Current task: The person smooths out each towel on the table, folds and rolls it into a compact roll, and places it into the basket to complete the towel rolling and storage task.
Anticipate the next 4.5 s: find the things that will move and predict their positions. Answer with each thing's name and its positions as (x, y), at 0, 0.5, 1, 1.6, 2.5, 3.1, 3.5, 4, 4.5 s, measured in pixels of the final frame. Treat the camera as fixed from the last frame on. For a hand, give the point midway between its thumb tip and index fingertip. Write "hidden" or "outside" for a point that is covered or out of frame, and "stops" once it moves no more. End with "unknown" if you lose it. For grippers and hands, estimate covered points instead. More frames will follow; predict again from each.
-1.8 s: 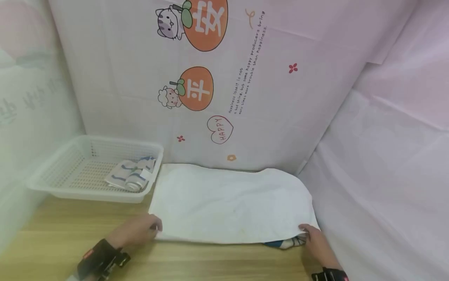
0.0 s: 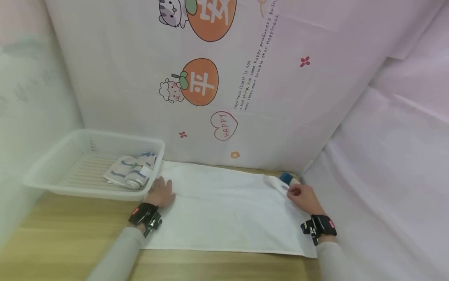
left hand: (176, 188) (176, 187) (176, 187) (180, 189) (162, 243) (154, 234) (149, 223) (148, 221) (145, 213)
right hand: (294, 191) (292, 194) (309, 178) (317, 223) (337, 244) (350, 237) (342, 243) (337, 242) (372, 232)

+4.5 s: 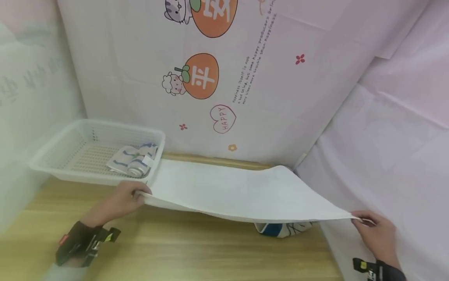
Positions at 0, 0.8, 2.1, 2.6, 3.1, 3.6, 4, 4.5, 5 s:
white towel: (235, 193) (235, 193) (227, 189) (226, 189) (229, 190) (228, 196) stops
left hand: (150, 198) (162, 161) (153, 195) (145, 200) (173, 197) (173, 204) (173, 203) (173, 202) (195, 181)
right hand: (358, 217) (335, 184) (307, 190) (309, 190) (314, 195) (322, 205) (317, 197) (314, 195) (298, 168)

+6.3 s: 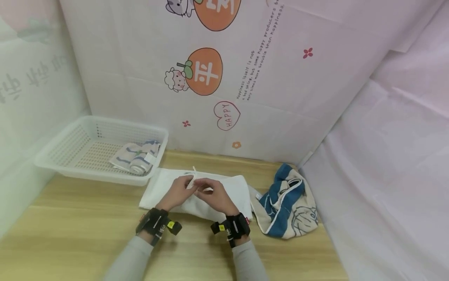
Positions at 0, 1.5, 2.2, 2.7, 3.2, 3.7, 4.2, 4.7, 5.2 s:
white towel: (203, 195) (201, 196) (204, 197) (203, 193) (200, 192) (204, 193) (205, 191) (204, 188) (204, 185)
left hand: (200, 186) (166, 179) (174, 181) (190, 183) (199, 197) (203, 191) (203, 202) (202, 217) (204, 209)
right hand: (199, 187) (229, 195) (232, 192) (234, 192) (226, 199) (214, 218) (210, 231) (210, 215) (213, 215)

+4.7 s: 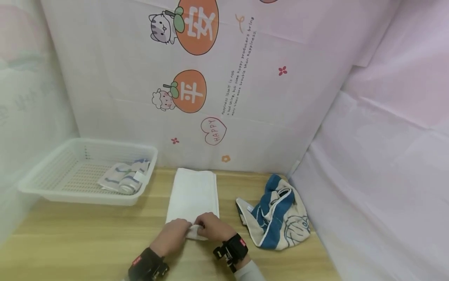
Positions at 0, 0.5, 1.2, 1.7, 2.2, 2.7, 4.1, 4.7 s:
white towel: (194, 201) (194, 198) (194, 201) (195, 204) (196, 202) (193, 207) (191, 210) (189, 217)
left hand: (192, 231) (194, 222) (194, 220) (196, 223) (197, 218) (196, 214) (193, 207) (189, 211)
right hand: (200, 228) (203, 229) (204, 225) (205, 220) (207, 226) (205, 217) (199, 210) (195, 217)

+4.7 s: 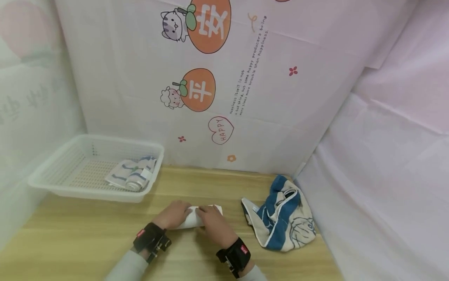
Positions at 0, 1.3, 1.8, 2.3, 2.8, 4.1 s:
white towel: (195, 216) (172, 203) (135, 162) (123, 152) (124, 160) (121, 166)
left hand: (196, 210) (177, 207) (141, 170) (125, 160) (124, 165) (196, 180)
right hand: (201, 216) (181, 199) (156, 161) (151, 176) (152, 176) (263, 196)

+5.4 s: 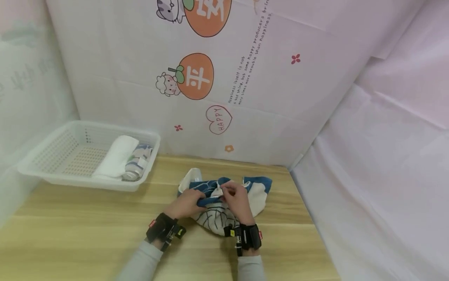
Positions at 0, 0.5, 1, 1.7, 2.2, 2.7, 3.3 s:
blue and beige Doraemon towel: (223, 203) (218, 204) (210, 200) (209, 188) (228, 156) (215, 200) (215, 203)
left hand: (212, 206) (197, 187) (200, 171) (176, 167) (175, 141) (180, 223) (172, 183)
right hand: (227, 188) (231, 190) (226, 181) (268, 169) (307, 158) (290, 228) (288, 231)

